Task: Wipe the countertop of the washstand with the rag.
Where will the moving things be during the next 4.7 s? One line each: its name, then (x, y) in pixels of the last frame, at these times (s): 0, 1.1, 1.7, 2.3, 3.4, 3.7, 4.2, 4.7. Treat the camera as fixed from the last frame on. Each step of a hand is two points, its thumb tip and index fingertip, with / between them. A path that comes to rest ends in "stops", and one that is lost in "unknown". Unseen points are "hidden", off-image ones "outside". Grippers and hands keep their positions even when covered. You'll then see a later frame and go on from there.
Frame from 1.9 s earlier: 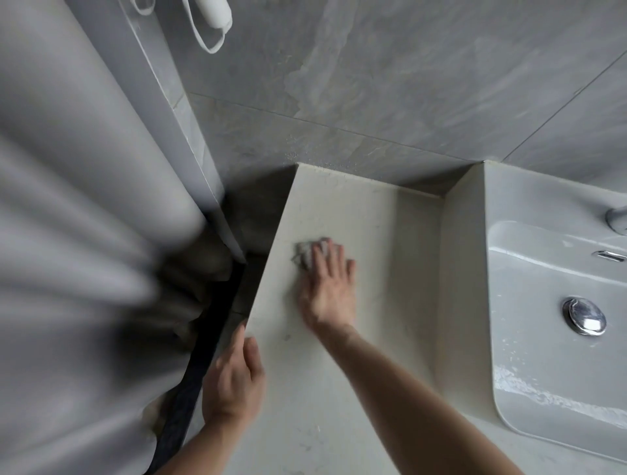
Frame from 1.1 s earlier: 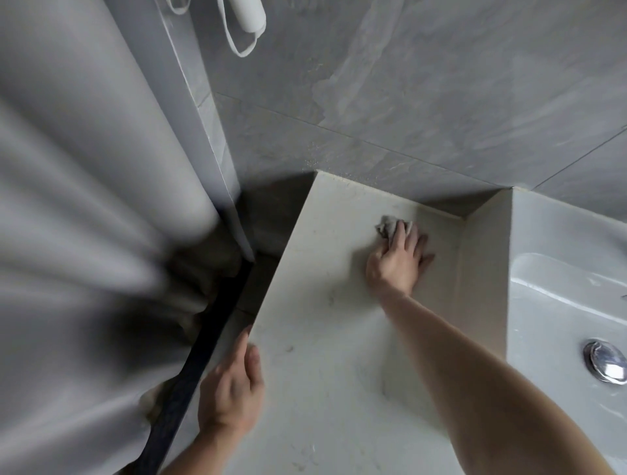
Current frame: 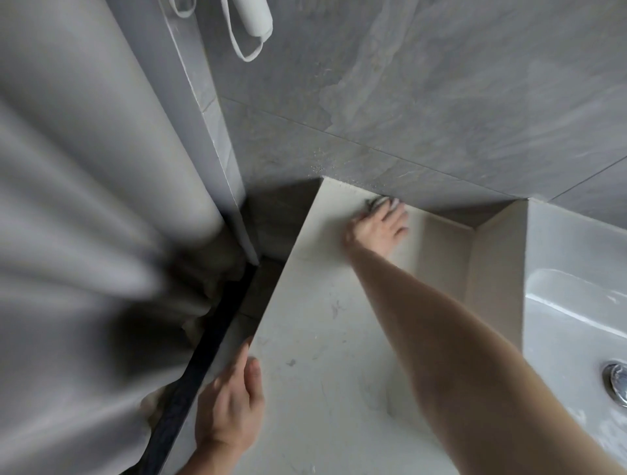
small grey rag: (383, 205) (326, 225) (448, 238) (279, 328) outside (365, 388) outside (409, 426)
left hand: (257, 363)/(253, 350) (258, 359)/(249, 338) (257, 361)/(250, 335) (255, 359)/(249, 340) (252, 361)/(248, 340) (251, 362)/(250, 343) stops
right hand: (362, 221)/(388, 206) (323, 251)/(324, 223) (449, 255)/(443, 242) (305, 364)/(279, 326) outside (386, 429)/(371, 385) outside (419, 460)/(414, 421)

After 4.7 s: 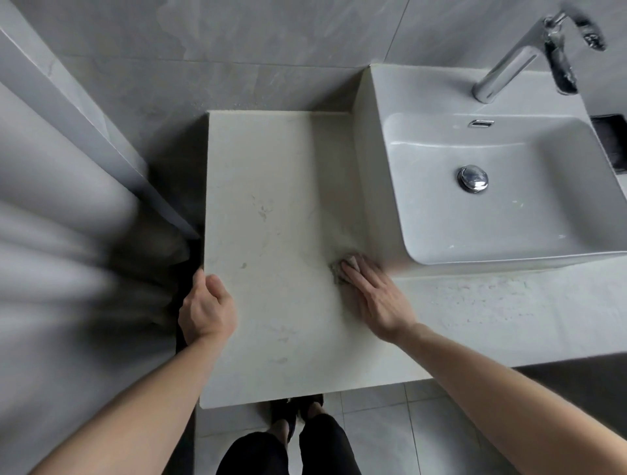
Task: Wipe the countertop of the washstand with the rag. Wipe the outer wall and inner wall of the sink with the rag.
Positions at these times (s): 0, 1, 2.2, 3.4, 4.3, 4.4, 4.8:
small grey rag: (346, 267) (342, 290) (360, 170) (390, 117) (396, 208) (394, 176) (392, 184)
left hand: (209, 279)/(205, 270) (239, 300)/(222, 269) (351, 168)/(354, 161) (382, 126)/(398, 117) (406, 219)/(406, 227) (404, 193)/(401, 196) (404, 190)/(404, 196)
right hand: (358, 284)/(348, 263) (362, 329)/(347, 283) (472, 238)/(458, 221) (448, 232)/(435, 210) (452, 234)/(435, 214) (455, 234)/(436, 217) (455, 242)/(439, 243)

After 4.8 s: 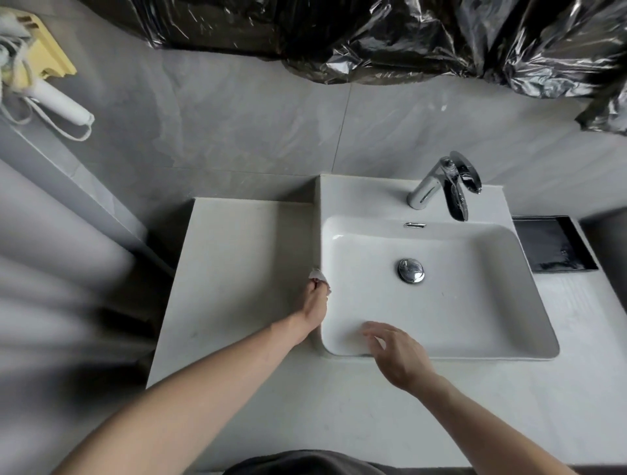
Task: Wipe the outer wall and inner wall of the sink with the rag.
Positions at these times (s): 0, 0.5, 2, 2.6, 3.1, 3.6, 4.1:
small grey rag: (318, 278) (340, 361) (422, 360) (478, 360) (564, 316) (532, 309) (514, 250)
left hand: (327, 285)/(328, 289) (345, 353)/(345, 369) (327, 342)/(324, 338) (322, 342)/(321, 324) (456, 359)/(448, 347) (460, 351)/(466, 357) (453, 351)/(455, 352)
right hand: (371, 335)/(361, 332) (408, 402)/(401, 381) (428, 364)/(433, 357) (481, 353)/(479, 353) (558, 328)/(554, 326) (538, 315)/(538, 291) (529, 263)/(518, 234)

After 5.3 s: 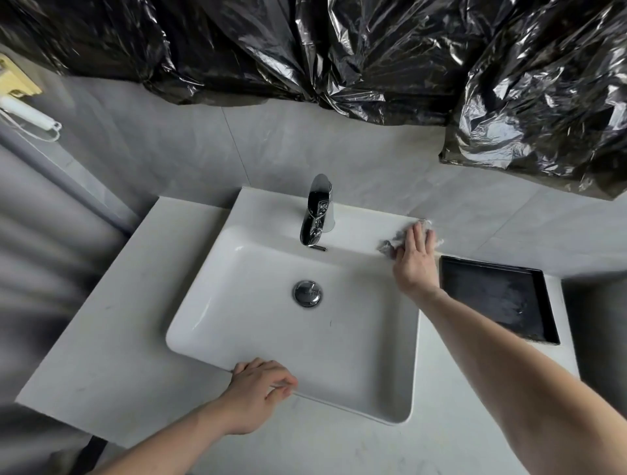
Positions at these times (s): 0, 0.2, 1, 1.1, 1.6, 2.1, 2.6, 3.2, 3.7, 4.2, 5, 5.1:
small grey rag: (403, 241) (378, 238) (422, 306) (423, 291) (430, 247) (424, 329) (424, 319) (425, 344) (400, 422) (377, 426) (307, 405) (263, 392)
left hand: (289, 384)/(296, 386) (290, 384)/(296, 385) (295, 384)/(295, 383) (290, 383)/(294, 384) (288, 385)/(296, 385) (287, 385)/(294, 386) (288, 383)/(294, 386) (289, 382)/(295, 386) (289, 383)/(294, 388) (289, 384)/(294, 391) (210, 341)/(227, 326) (185, 327)/(199, 301)
right hand: (405, 249)/(414, 230) (374, 258)/(374, 226) (416, 306)/(412, 319) (420, 294)/(415, 305) (425, 248)/(408, 246) (417, 329)/(399, 335) (420, 320)/(396, 326) (415, 358)/(403, 355) (399, 416)/(389, 407) (392, 422)/(389, 396) (318, 408)/(316, 385) (276, 391)/(268, 373)

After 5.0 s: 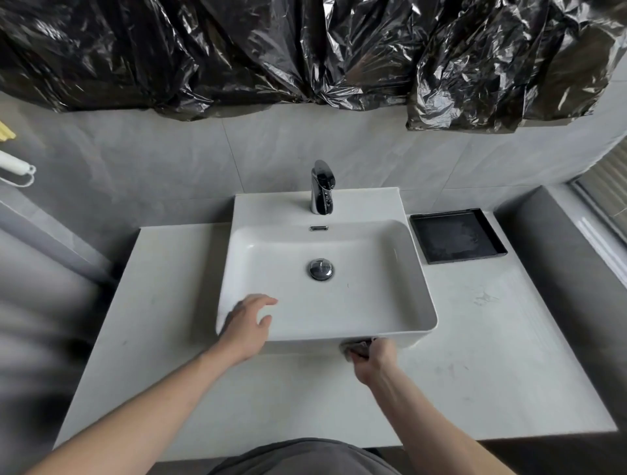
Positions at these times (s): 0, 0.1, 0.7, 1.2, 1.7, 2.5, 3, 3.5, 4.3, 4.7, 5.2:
small grey rag: (357, 349) (319, 350) (379, 344) (385, 315) (257, 332) (337, 281) (248, 260) (326, 240) (390, 318) (272, 330) (221, 324)
left hand: (264, 318)/(274, 303) (237, 314)/(241, 291) (220, 315)/(223, 291) (219, 310)/(217, 283) (221, 309)/(218, 283) (223, 311)/(220, 285) (222, 310)/(219, 287) (224, 310)/(221, 285) (223, 312)/(223, 284) (222, 313)/(221, 286) (226, 311)/(229, 287)
right hand: (367, 347)/(358, 331) (330, 345)/(318, 333) (386, 351)/(386, 331) (391, 326)/(378, 324) (270, 335)/(260, 344) (334, 301)/(331, 296) (260, 268)/(250, 269) (334, 249)/(316, 238) (401, 321)/(405, 327) (287, 334)/(278, 339) (238, 328)/(216, 331)

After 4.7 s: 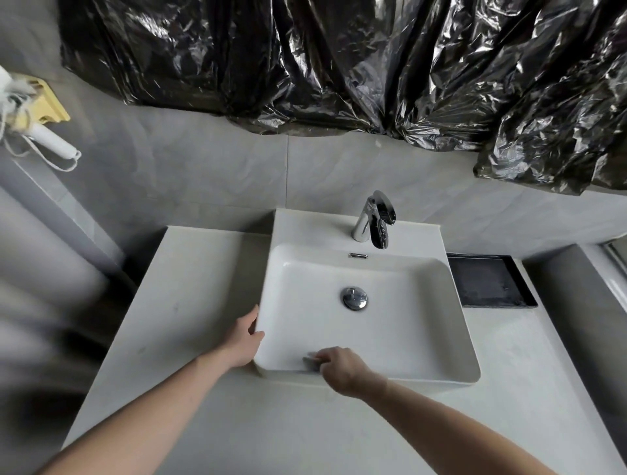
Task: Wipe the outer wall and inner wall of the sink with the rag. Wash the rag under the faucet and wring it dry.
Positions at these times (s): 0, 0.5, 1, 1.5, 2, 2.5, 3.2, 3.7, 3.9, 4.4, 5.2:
small grey rag: (312, 361) (262, 349) (287, 366) (445, 374) (398, 374) (450, 318) (417, 272) (407, 277) (403, 272) (395, 280) (384, 287)
left hand: (258, 335)/(256, 305) (262, 334)/(266, 307) (260, 334)/(253, 307) (263, 330)/(258, 305) (260, 334)/(263, 307) (261, 334)/(275, 308) (369, 235)/(368, 234) (386, 213)/(391, 219) (385, 212)/(389, 219) (383, 209)/(387, 214) (369, 261)/(364, 271)
right hand: (330, 370)/(316, 371) (279, 356)/(256, 356) (308, 369)/(286, 373) (453, 370)/(448, 381) (405, 372)/(402, 379) (459, 336)/(454, 338) (423, 260)/(419, 277) (414, 248)/(415, 269) (409, 247)/(409, 265) (403, 248)/(399, 261) (394, 257)/(388, 262)

